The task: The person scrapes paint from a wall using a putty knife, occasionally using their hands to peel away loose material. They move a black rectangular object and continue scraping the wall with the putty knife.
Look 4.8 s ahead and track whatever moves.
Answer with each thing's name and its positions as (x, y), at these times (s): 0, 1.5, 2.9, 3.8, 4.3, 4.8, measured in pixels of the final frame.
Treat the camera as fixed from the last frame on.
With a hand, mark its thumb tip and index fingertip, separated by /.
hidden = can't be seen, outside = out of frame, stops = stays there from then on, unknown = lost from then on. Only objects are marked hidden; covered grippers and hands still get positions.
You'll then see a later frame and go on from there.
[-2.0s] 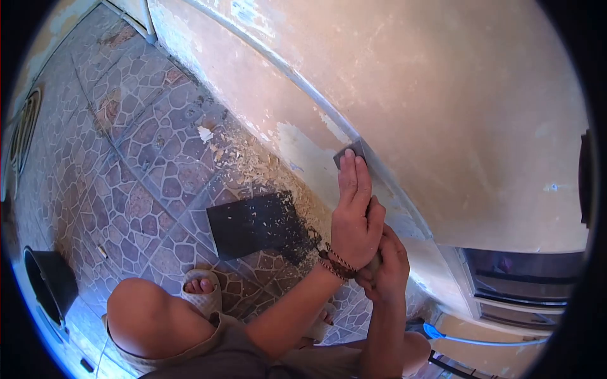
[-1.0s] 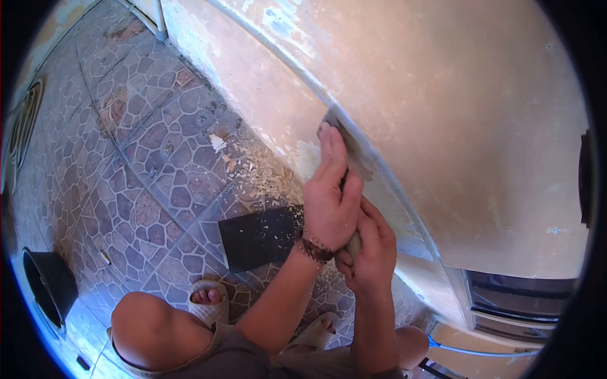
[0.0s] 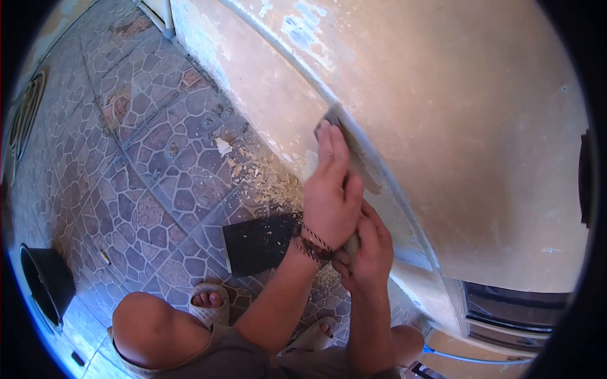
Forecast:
putty knife with pale handle: (346, 180) (366, 212) (379, 240) (369, 229) (369, 239) (348, 212)
left hand: (353, 186)/(340, 139) (366, 205)/(355, 161) (386, 235)/(375, 195) (372, 228)/(362, 188) (373, 235)/(365, 198) (349, 210)/(340, 173)
right hand: (363, 220)/(349, 204) (378, 242)/(365, 228) (388, 269)/(378, 256) (380, 258)/(370, 247) (375, 260)/(368, 247) (359, 242)/(350, 229)

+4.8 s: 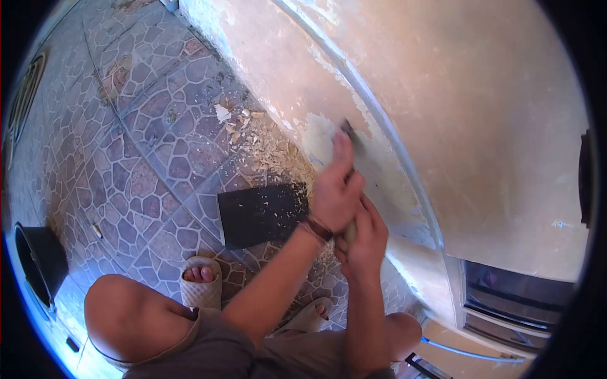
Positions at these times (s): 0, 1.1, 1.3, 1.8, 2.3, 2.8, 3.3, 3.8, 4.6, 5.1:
putty knife with pale handle: (350, 175) (359, 190) (335, 164) (353, 190) (352, 188) (345, 177) (345, 174) (373, 201) (365, 185) (368, 194)
left hand: (351, 173)/(343, 134) (363, 188)/(354, 146) (341, 163)/(331, 121) (356, 185)/(349, 144) (354, 186)/(347, 146) (345, 173)/(337, 133) (346, 170)/(338, 129) (378, 200)/(371, 159) (369, 185)/(363, 142) (372, 189)/(367, 148)
right hand: (362, 207)/(352, 195) (365, 218)/(354, 205) (346, 195)/(335, 184) (361, 217)/(351, 203) (359, 214)/(350, 201) (352, 204)/(343, 192) (354, 200)/(345, 188) (383, 228)/(374, 215) (371, 216)/(359, 205) (374, 222)/(364, 210)

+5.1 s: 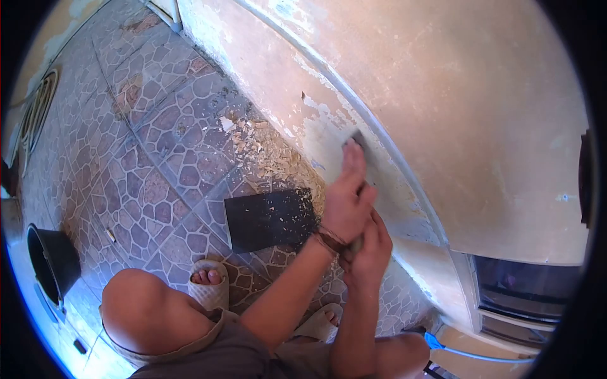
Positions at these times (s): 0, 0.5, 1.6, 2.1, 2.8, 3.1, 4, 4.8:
putty knife with pale handle: (360, 189) (352, 184) (362, 178) (364, 185) (330, 141) (353, 167) (308, 121) (325, 150)
left hand: (364, 184)/(356, 144) (353, 181)/(343, 142) (367, 176)/(354, 133) (369, 183)/(359, 139) (337, 141)/(325, 101) (357, 165)/(346, 123) (316, 121)/(302, 87) (329, 149)/(315, 107)
right hand: (368, 216)/(359, 206) (358, 210)/(350, 202) (372, 208)/(360, 199) (375, 215)/(364, 204) (344, 176)/(333, 168) (364, 200)/(355, 188) (323, 151)/(313, 148) (336, 178)/(329, 170)

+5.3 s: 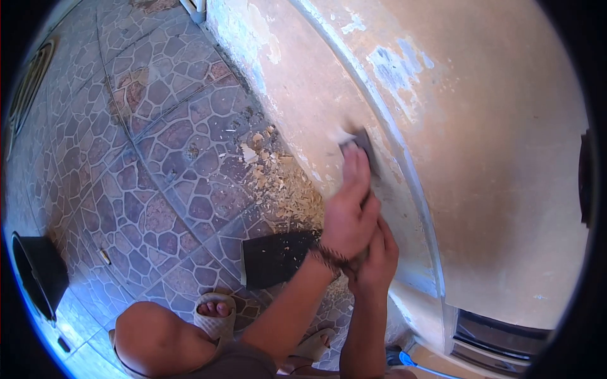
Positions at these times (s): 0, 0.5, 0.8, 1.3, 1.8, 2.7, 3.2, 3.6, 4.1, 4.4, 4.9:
putty knife with pale handle: (366, 197) (354, 187) (366, 221) (384, 245) (363, 214) (410, 270) (403, 264) (403, 266) (392, 232) (412, 315) (448, 319)
left hand: (366, 192)/(361, 148) (354, 186)/(347, 139) (367, 219)/(362, 175) (389, 242)/(378, 205) (373, 214)/(360, 187) (416, 269)/(409, 236) (408, 265)/(402, 232) (404, 260)/(400, 229) (391, 232)/(385, 204) (325, 198)/(318, 176) (408, 279)/(390, 258)
right hand: (373, 222)/(365, 211) (364, 222)/(356, 211) (375, 244)/(367, 233) (396, 273)/(386, 259) (378, 243)/(369, 233) (418, 295)/(410, 281) (412, 292)/(399, 279) (410, 290)/(397, 276) (391, 278)/(383, 264) (401, 353)/(408, 332) (429, 354)/(442, 336)

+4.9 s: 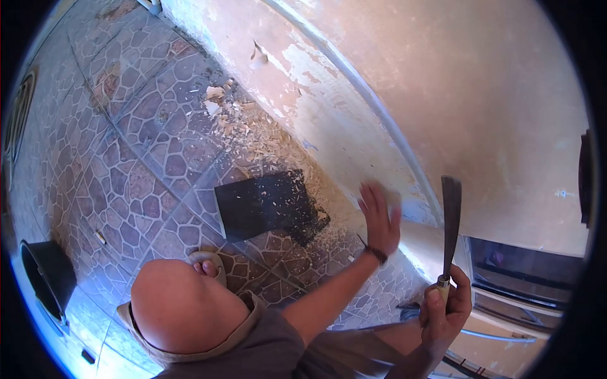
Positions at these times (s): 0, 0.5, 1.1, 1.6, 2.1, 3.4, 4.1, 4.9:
putty knife with pale handle: (450, 242) (413, 243) (355, 149) (349, 137) (340, 126) (321, 104) (321, 93) (333, 133)
left hand: (398, 206)/(372, 185) (373, 131)/(355, 94) (371, 134)/(346, 95) (355, 135)/(332, 86) (348, 132)/(329, 85) (328, 106)/(309, 60) (324, 93)/(303, 44) (338, 130)/(317, 94)
right hand: (433, 291)/(448, 267) (404, 278)/(410, 254) (366, 184)/(360, 166) (364, 175)/(354, 158) (358, 170)/(347, 155) (336, 142)/(326, 128) (332, 125)/(323, 114) (347, 160)/(337, 150)

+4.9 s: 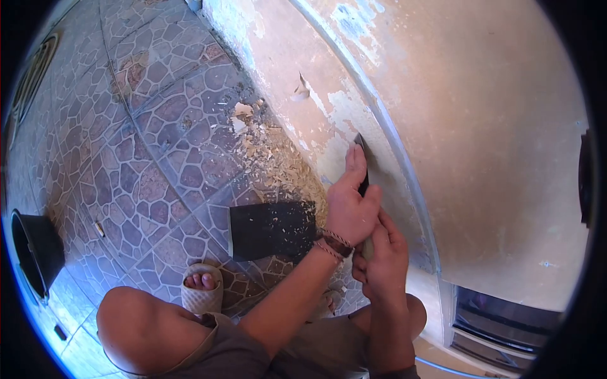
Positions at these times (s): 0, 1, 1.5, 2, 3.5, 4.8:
putty knife with pale handle: (364, 187) (361, 188) (353, 184) (336, 166) (338, 149) (315, 121)
left hand: (368, 183)/(355, 145) (360, 179)/(347, 145) (356, 179)/(342, 146) (342, 168)/(331, 142) (337, 141)/(323, 106) (323, 123)/(310, 91)
right hand: (374, 216)/(364, 202) (368, 215)/(361, 201) (363, 217)/(354, 203) (341, 200)/(338, 187) (342, 179)/(334, 168) (323, 154)/(317, 147)

